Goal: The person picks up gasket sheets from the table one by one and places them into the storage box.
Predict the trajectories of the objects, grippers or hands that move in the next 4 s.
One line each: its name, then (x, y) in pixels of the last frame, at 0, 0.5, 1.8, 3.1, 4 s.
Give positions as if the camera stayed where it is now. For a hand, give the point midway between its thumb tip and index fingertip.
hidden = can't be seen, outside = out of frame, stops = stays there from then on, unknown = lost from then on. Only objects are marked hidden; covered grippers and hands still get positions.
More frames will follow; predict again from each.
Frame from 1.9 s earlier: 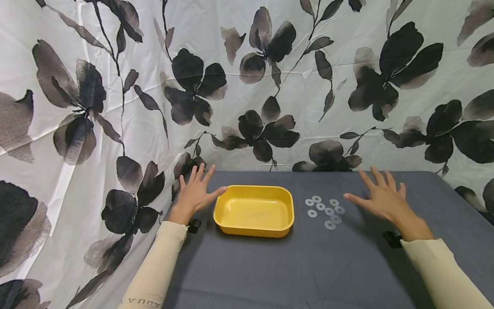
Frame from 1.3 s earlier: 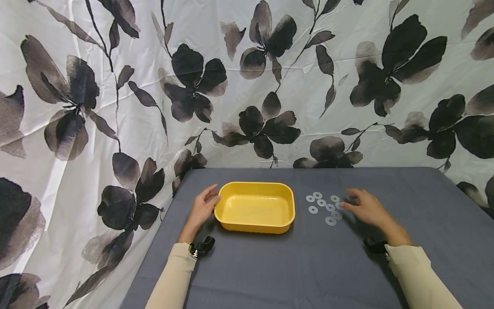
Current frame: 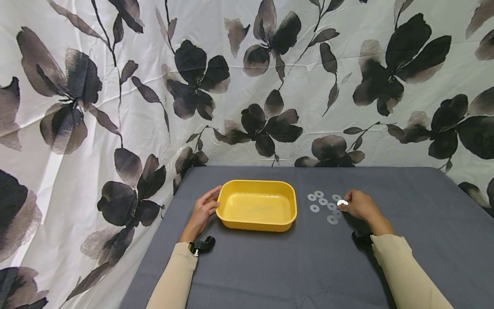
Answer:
small gray ring gasket: (342, 203) (343, 201) (315, 185) (262, 186) (239, 193)
right hand: (350, 205) (347, 202) (319, 187) (266, 189) (242, 195)

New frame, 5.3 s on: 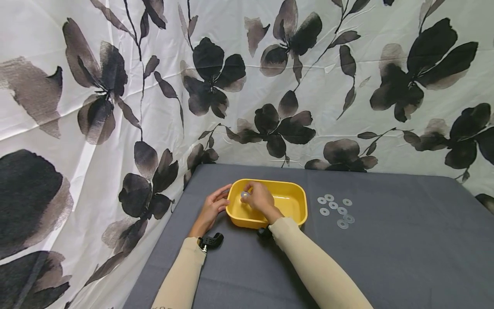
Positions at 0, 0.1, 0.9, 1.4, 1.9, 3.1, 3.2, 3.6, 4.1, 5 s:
right hand: (249, 196) (249, 196) (249, 197) (252, 195) (275, 197) (352, 196) (354, 198) (355, 200) stops

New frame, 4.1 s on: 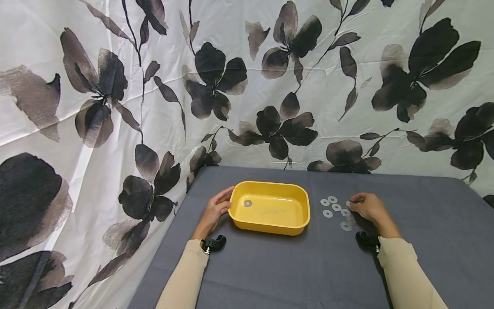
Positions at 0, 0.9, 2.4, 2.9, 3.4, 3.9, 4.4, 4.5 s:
small gray ring gasket: (350, 203) (354, 204) (348, 198) (345, 194) (342, 192) (339, 190) (332, 190) (330, 189)
right hand: (359, 205) (360, 204) (352, 199) (350, 195) (347, 193) (343, 192) (337, 191) (335, 191)

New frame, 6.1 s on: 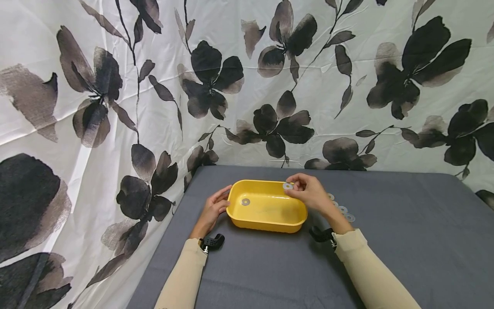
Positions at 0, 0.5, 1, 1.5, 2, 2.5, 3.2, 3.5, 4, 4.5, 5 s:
small gray ring gasket: (288, 186) (272, 187) (263, 188) (255, 190) (250, 193) (250, 192) (252, 194) (253, 195) (255, 196) (255, 202) (255, 202)
right hand: (292, 188) (276, 188) (266, 190) (259, 192) (254, 193) (253, 193) (256, 195) (257, 196) (259, 196) (260, 189) (276, 195)

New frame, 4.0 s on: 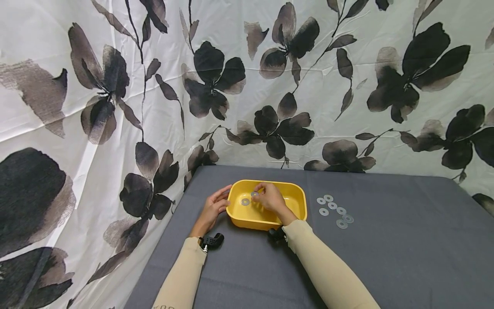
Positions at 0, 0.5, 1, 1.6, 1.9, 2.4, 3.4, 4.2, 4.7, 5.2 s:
small gray ring gasket: (341, 211) (341, 211) (341, 211) (341, 211) (341, 211) (341, 209) (341, 205) (339, 199) (336, 198) (334, 195)
right hand: (259, 195) (260, 189) (276, 194) (334, 194) (343, 203) (349, 211) (342, 205) (343, 202) (340, 201) (339, 198)

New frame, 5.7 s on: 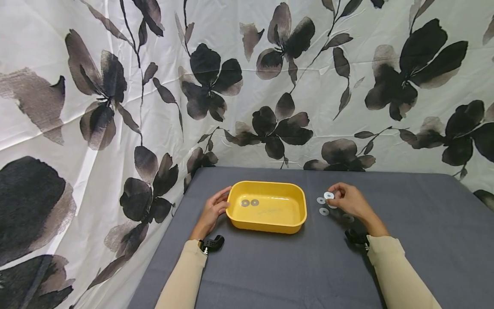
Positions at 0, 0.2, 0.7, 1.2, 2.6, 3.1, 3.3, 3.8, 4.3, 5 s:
small gray ring gasket: (329, 196) (325, 195) (316, 193) (306, 194) (275, 184) (265, 188) (264, 189) (263, 194) (264, 198) (263, 199)
right hand: (335, 197) (331, 197) (322, 196) (312, 196) (280, 186) (272, 191) (270, 191) (269, 196) (270, 200) (269, 201)

